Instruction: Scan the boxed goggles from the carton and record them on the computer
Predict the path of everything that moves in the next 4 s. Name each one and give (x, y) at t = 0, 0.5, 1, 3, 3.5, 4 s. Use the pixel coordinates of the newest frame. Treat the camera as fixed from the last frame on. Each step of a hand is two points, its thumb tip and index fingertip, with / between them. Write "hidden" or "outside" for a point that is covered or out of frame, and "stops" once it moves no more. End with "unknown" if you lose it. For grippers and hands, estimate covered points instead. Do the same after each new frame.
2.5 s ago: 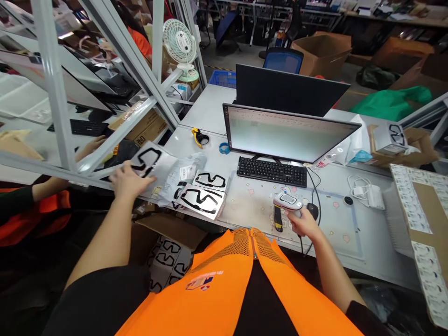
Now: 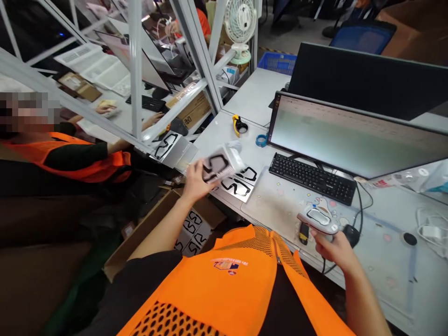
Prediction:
handheld barcode scanner: (319, 220) (312, 219) (311, 218) (315, 212) (310, 214) (310, 219)
silver goggle box: (220, 165) (188, 156) (189, 160) stops
silver goggle box: (247, 174) (247, 174) (247, 174) (181, 154) (176, 157) (176, 157)
silver goggle box: (236, 189) (236, 189) (236, 189) (236, 189) (236, 189) (244, 193)
left hand: (217, 181)/(203, 157) (195, 163)/(181, 157) (222, 161)/(222, 152) (190, 160)/(171, 148) (209, 162)/(202, 146) (234, 198)/(245, 182)
right hand: (312, 226)/(305, 217) (302, 226)/(303, 225) (299, 224)/(303, 227) (307, 222)/(307, 218) (301, 224)/(304, 226) (303, 230)/(303, 226)

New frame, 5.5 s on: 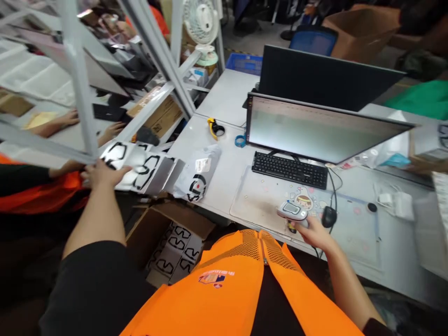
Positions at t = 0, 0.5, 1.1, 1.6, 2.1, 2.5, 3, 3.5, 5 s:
handheld barcode scanner: hidden (289, 212) (294, 220) (299, 216) (293, 212) (294, 201) (300, 187) (293, 199) (309, 212)
gray plastic mailer bag: (198, 175) (198, 175) (200, 171) (215, 179) (246, 197) (250, 198) stops

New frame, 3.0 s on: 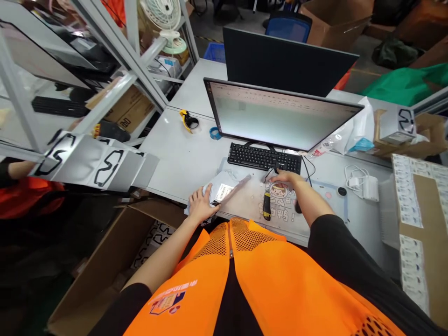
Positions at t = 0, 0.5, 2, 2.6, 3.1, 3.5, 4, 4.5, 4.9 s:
handheld barcode scanner: (272, 176) (255, 187) (281, 201) stops
yellow and black utility knife: (267, 205) (267, 205) (267, 205) (267, 205) (267, 205) (266, 201) (220, 206) (259, 197) (261, 192)
left hand: (217, 205)/(208, 185) (219, 205)/(210, 185) (217, 204)/(208, 185) (218, 204)/(208, 185) (214, 202)/(206, 183) (209, 193)/(210, 186) (202, 193)/(204, 190) (204, 191)/(206, 189) (225, 200)/(223, 184)
right hand: (268, 183)/(277, 169) (255, 198)/(258, 194) (282, 179)/(287, 172) (278, 174)/(281, 172) (269, 188)/(272, 183) (262, 210)/(269, 198) (225, 211)/(222, 205) (261, 200)/(260, 196) (259, 197)/(264, 189)

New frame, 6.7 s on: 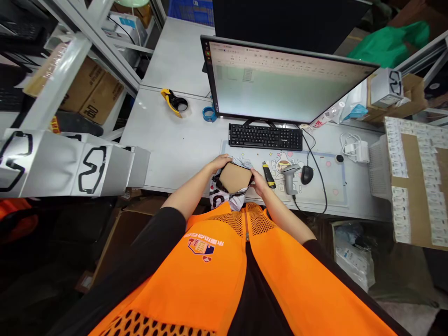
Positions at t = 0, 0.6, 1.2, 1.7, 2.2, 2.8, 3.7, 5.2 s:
gray plastic mailer bag: (233, 187) (220, 182) (256, 182) (422, 274) (363, 244) stops
small brown cardboard box: (234, 177) (225, 202) (223, 189) (242, 182) (257, 176) (237, 188) (239, 188) (214, 180)
left hand: (236, 158)/(231, 161) (208, 177)/(205, 173) (208, 193)/(210, 155) unknown
right hand: (252, 166)/(245, 171) (237, 178)/(233, 187) (261, 186)/(260, 192) outside (345, 222)/(343, 225) (254, 184)/(254, 176) (250, 174)/(254, 175) (219, 184)/(229, 140)

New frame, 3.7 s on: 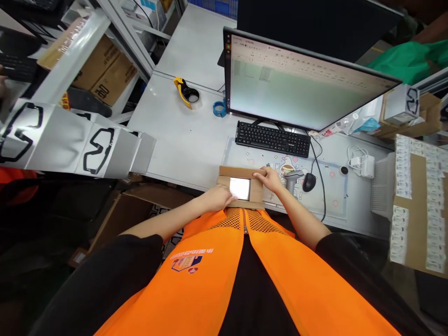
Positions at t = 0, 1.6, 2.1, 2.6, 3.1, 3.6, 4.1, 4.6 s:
handheld barcode scanner: (292, 180) (292, 180) (292, 180) (292, 180) (292, 180) (292, 177) (302, 179) (296, 178)
small brown cardboard box: (241, 187) (220, 176) (240, 167) hidden hidden hidden hidden hidden
silver goggle box: hidden hidden hidden hidden (259, 173) (257, 192) (261, 171) (247, 169)
right hand: (253, 174)/(257, 176) (225, 181)/(240, 138) (250, 181)/(278, 141) unknown

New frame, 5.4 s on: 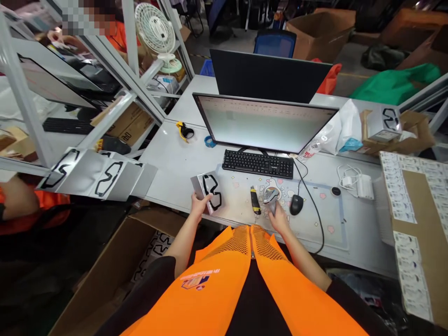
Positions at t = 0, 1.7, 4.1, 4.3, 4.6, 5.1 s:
silver goggle box: (130, 180) hidden (121, 287) (114, 288) (114, 288) (125, 271)
silver goggle box: (109, 179) (110, 162) (161, 295) (158, 294) (147, 294) (151, 283)
silver goggle box: (209, 192) (137, 177) (158, 269) (159, 269) (164, 265) (160, 265)
plain-sided silver goggle box: (144, 181) (169, 179) (159, 254) (161, 254) (166, 251) (160, 251)
right hand: (269, 209)/(273, 199) (156, 176)/(168, 178) (160, 257)/(169, 243) (156, 270)/(164, 253) (164, 278)/(165, 257) (161, 267)/(161, 253)

